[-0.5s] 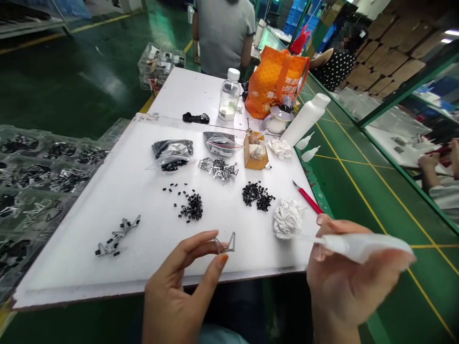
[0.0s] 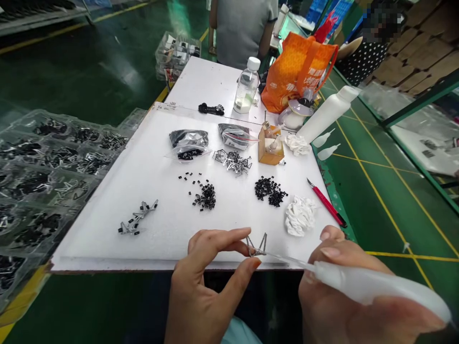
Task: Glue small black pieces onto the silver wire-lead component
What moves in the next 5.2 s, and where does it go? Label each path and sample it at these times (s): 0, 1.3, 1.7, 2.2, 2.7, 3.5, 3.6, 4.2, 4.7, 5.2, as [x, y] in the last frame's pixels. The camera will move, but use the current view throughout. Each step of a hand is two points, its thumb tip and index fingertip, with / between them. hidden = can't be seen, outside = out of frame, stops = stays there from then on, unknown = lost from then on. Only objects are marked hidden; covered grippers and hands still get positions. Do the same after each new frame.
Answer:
silver wire-lead component: [256, 248] [256, 250] [257, 251] [257, 250] [256, 249] [256, 248] [256, 248] [256, 248] [250, 252] [235, 268]
needle-tipped glue bottle: [377, 290] [375, 291] [370, 290] [374, 294] [385, 286] [386, 287] [386, 288] [385, 289] [268, 201] [209, 208]
left hand: [248, 253]/[252, 232] [252, 253]/[253, 233] [252, 256]/[251, 234] [250, 254]/[251, 233] [249, 253]/[251, 232] [249, 252]/[250, 231] [249, 253]/[251, 232] [247, 251]/[249, 230] [240, 254]/[248, 234] [234, 266]/[241, 246]
right hand: [419, 325]/[320, 255] [431, 328]/[330, 261] [426, 331]/[322, 264] [422, 324]/[331, 263] outside/[345, 266] [436, 313]/[346, 267] [434, 317]/[346, 268] [438, 317]/[345, 267] [256, 201]/[258, 194] [200, 212]/[199, 212]

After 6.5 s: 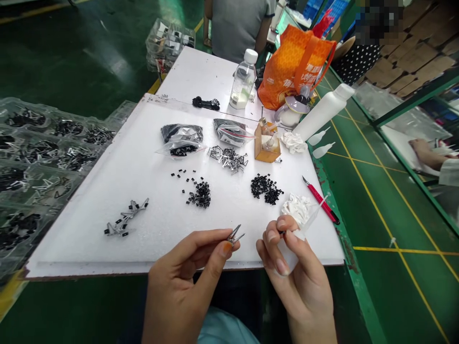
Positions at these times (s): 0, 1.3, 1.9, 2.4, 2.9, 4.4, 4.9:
silver wire-lead component: [235, 236] [244, 239] [247, 242] [253, 248] [255, 249] [244, 257] [225, 265]
needle-tipped glue bottle: [290, 250] [283, 259] [288, 263] [283, 261] [286, 262] [307, 157] [290, 139]
small black piece: [282, 234] [276, 238] [269, 245] [257, 254] [256, 253] [236, 245] [223, 248]
left hand: [233, 238]/[231, 236] [239, 247]/[247, 243] [241, 250]/[249, 248] [247, 254]/[258, 257] [248, 256]/[261, 257] [241, 242]/[238, 249] [223, 240]/[225, 252]
right hand: [285, 230]/[280, 230] [278, 236]/[277, 236] [269, 242]/[273, 246] [253, 254]/[256, 255] [254, 253]/[258, 257] [288, 144]/[295, 136] [271, 132]/[271, 135]

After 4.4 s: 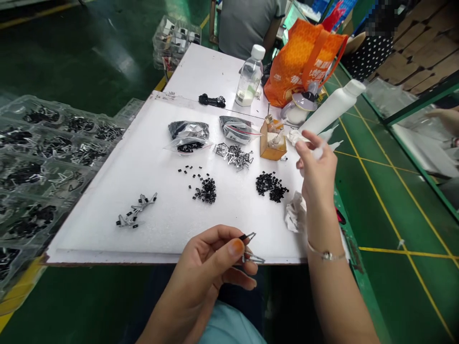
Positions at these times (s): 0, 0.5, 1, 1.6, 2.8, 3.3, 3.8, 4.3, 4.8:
silver wire-lead component: [250, 249] [232, 256] [227, 242] [231, 238] hidden [252, 259] [265, 261] [240, 244] [230, 236]
needle-tipped glue bottle: [314, 155] [297, 136] [327, 173] [315, 228] hidden [289, 261] [299, 268] [299, 204] [287, 195]
small black piece: [243, 238] [230, 240] [222, 233] [227, 230] hidden [248, 261] [240, 248] [234, 239] [223, 231]
thin metal needle: hidden [276, 132] [272, 157] [263, 218] hidden hidden hidden hidden hidden
left hand: [248, 235]/[244, 242] [230, 232]/[232, 245] [231, 229]/[225, 238] [230, 227]/[226, 234] unknown
right hand: [295, 141]/[302, 133] [278, 129]/[277, 133] [337, 139]/[319, 149] [330, 196]/[309, 206] unknown

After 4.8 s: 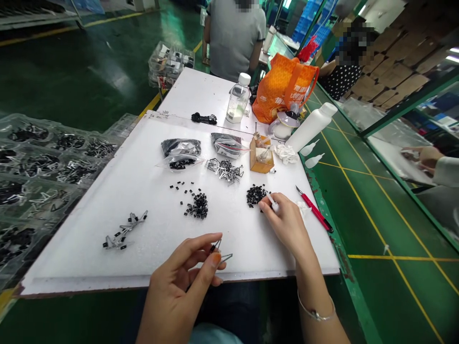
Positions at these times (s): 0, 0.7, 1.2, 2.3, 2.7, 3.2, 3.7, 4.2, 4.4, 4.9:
silver wire-lead component: [220, 253] [224, 246] [234, 253] [246, 260] [250, 255] [247, 254] [228, 243] [219, 246] [222, 251] [224, 248]
needle-tipped glue bottle: [276, 208] [283, 258] [278, 275] [272, 276] [272, 274] [272, 274] [306, 170] [286, 152] [290, 153] [314, 235]
small black piece: [213, 248] [214, 241] [222, 250] hidden hidden hidden [218, 244] [208, 247] [211, 253] [215, 251]
small black piece: hidden [275, 245] [261, 258] [250, 262] [251, 256] [248, 255] [236, 245] [229, 248] [232, 251] [232, 247]
thin metal needle: hidden hidden hidden hidden hidden hidden hidden [264, 145] [271, 152] [278, 233]
left hand: [227, 247]/[220, 238] [227, 245]/[216, 228] [232, 255]/[226, 237] [232, 269]/[243, 255] [234, 268]/[246, 254] [231, 269]/[243, 254] [226, 247]/[221, 232] [215, 248]/[205, 236] [219, 254]/[214, 240] [215, 255]/[216, 240]
right hand: [261, 203]/[264, 207] [278, 240]/[269, 239] [260, 257]/[263, 258] [249, 263]/[253, 262] [250, 258]/[256, 259] [249, 256]/[259, 243] [287, 157]/[286, 152] [266, 142]/[266, 149] [270, 140]/[268, 149] [339, 201]/[314, 214]

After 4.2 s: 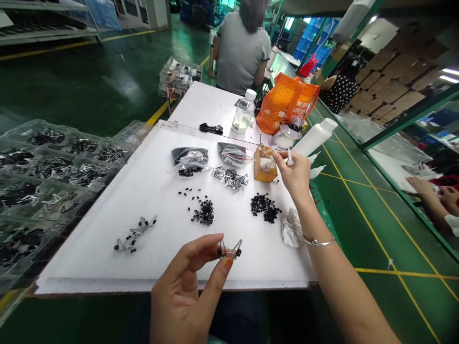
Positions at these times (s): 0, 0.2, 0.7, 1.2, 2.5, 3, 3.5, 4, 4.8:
silver wire-lead component: [229, 250] [233, 255] [235, 252] [236, 255] [254, 258] [249, 261] [248, 252] [245, 261] [147, 241]
needle-tipped glue bottle: [290, 162] [294, 164] [319, 242] [318, 244] [276, 265] [277, 269] [282, 273] [279, 275] [326, 249]
small black piece: [219, 251] [223, 256] [226, 255] [227, 258] hidden [240, 265] [242, 252] [237, 260] [132, 251]
small black piece: [239, 252] [242, 256] [242, 252] [244, 255] [255, 261] [255, 261] [248, 251] [255, 262] [162, 237]
thin metal needle: [269, 156] [275, 162] [286, 240] [285, 235] hidden hidden hidden hidden hidden
left hand: [225, 253]/[216, 240] [229, 258]/[226, 244] [224, 259]/[229, 244] [225, 263]/[229, 247] [233, 271]/[253, 263] [235, 266]/[244, 253] [246, 253]/[246, 248] [245, 265]/[239, 247] [152, 240]/[154, 231]
right hand: [271, 153]/[271, 160] [275, 151]/[273, 159] [341, 211]/[319, 222] [336, 214]/[317, 224] [252, 270]/[254, 255] [253, 268]/[256, 241] [258, 270]/[256, 244] [261, 264]/[255, 242] [303, 229]/[305, 224]

